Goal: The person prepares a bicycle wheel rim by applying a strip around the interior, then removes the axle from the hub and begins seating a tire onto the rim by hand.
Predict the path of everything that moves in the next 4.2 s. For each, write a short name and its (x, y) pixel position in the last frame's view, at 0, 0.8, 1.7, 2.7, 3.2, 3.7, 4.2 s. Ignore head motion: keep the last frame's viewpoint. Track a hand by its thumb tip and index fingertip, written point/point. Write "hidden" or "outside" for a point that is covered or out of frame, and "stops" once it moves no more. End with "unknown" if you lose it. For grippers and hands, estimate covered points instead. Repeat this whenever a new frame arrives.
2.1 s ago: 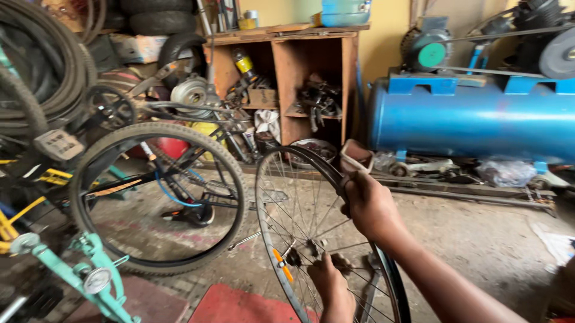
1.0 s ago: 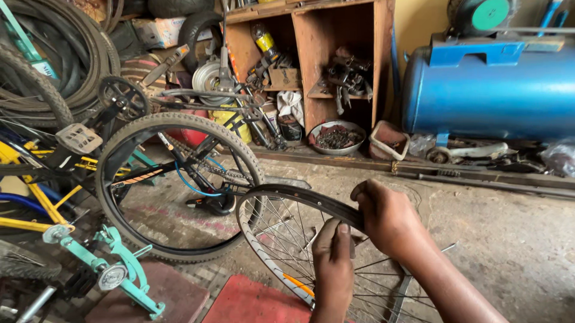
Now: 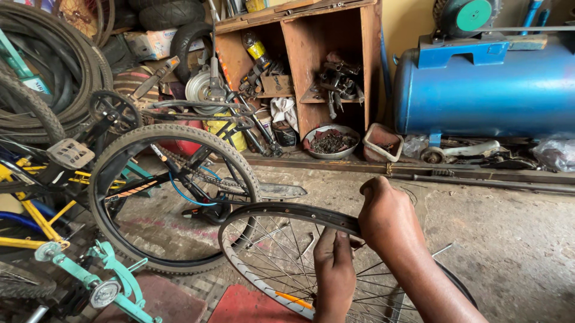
black spoked bicycle wheel without tire, with orange reflector: (346, 285) (343, 285) (344, 280) (341, 279) (336, 280) (328, 280) (338, 269)
left hand: (343, 230)/(356, 227) (338, 229)/(352, 229) (338, 228)/(351, 222) (336, 225)/(348, 217) (326, 232)/(338, 220) (324, 231)/(332, 226) (333, 222)/(340, 218)
right hand: (369, 188)/(367, 189) (369, 192)/(368, 192) (371, 193)/(371, 191) (368, 188)/(367, 187) (333, 195)/(328, 193) (330, 214)/(334, 209) (356, 197)/(358, 192)

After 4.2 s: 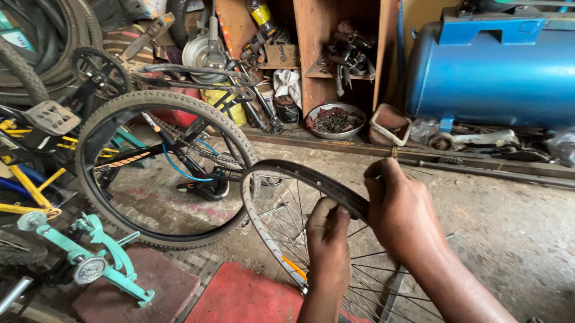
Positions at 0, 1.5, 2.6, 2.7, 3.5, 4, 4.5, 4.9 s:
left hand: (344, 207)/(351, 204) (338, 199)/(344, 196) (335, 199)/(342, 197) (334, 199)/(342, 197) (341, 198)/(350, 201) (353, 198)/(363, 200) (357, 200)/(366, 195) (353, 200)/(361, 196)
right hand: (372, 182)/(374, 177) (346, 195)/(340, 186) (344, 199)/(338, 189) (344, 198)/(340, 189) (348, 194)/(344, 186) (360, 195)/(358, 185) (363, 196)/(362, 186) (355, 196)/(358, 187)

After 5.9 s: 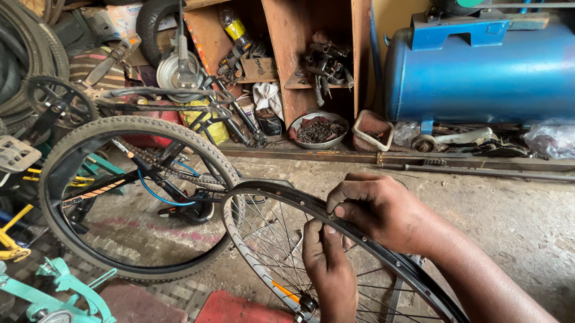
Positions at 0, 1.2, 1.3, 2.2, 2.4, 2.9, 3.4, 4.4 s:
black spoked bicycle wheel without tire, with orange reflector: (341, 280) (341, 280) (341, 280) (330, 275) (327, 282) (324, 290) stops
left hand: (331, 226)/(341, 223) (333, 226)/(340, 222) (331, 225)/(339, 220) (322, 218)/(334, 212) (328, 217)/(340, 215) (329, 212)/(341, 219) stops
right hand: (338, 213)/(333, 208) (336, 226)/(326, 207) (337, 225)/(328, 207) (337, 216)/(326, 211) (324, 212)/(318, 210) (317, 208)/(325, 199) (320, 209)/(319, 199) (317, 211)/(318, 199)

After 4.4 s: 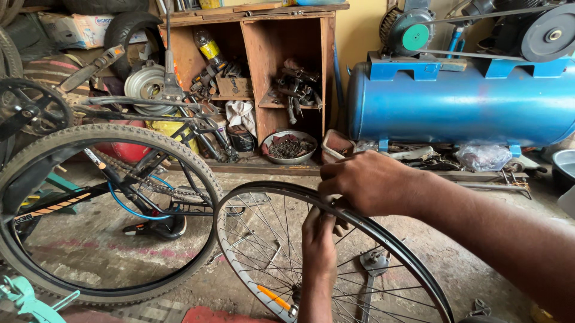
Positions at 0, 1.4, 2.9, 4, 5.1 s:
black spoked bicycle wheel without tire, with orange reflector: (332, 276) (333, 276) (332, 264) (320, 284) (244, 299)
left hand: (329, 208)/(343, 213) (329, 208)/(342, 211) (363, 200)/(354, 179) (286, 235)/(280, 203) (242, 235)/(230, 214)
right hand: (325, 204)/(322, 195) (332, 203)/(327, 195) outside (330, 223)/(330, 202) (266, 228)/(284, 190)

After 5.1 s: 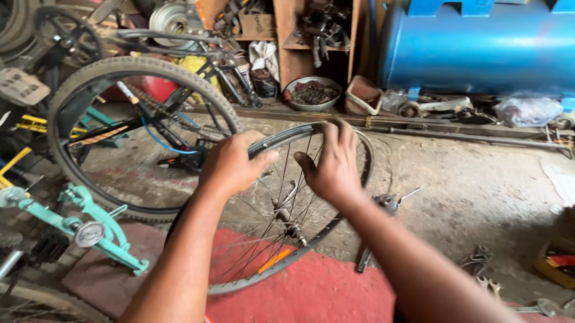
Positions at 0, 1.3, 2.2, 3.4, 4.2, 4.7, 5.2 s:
black spoked bicycle wheel without tire, with orange reflector: (279, 211) (348, 196) (348, 195) (354, 197) (352, 198) stops
left hand: (278, 157)/(267, 140) (321, 130)/(320, 127) (316, 132)/(317, 129) (321, 138)/(320, 134) stops
right hand: (299, 154)/(317, 119) (323, 138)/(319, 145) (330, 141)/(324, 140) (338, 131)/(334, 115) stops

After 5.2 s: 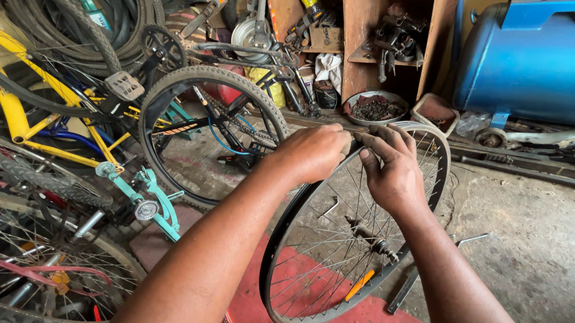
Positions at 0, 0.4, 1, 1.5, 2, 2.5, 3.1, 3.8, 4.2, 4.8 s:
right hand: (362, 152)/(360, 133) (362, 153)/(360, 132) (362, 153)/(361, 133) (363, 153)/(362, 133) (363, 153)/(362, 133) (363, 153)/(362, 133) (362, 154)/(362, 134) (362, 154)/(362, 133) (363, 154)/(362, 133) (344, 162)/(335, 160)

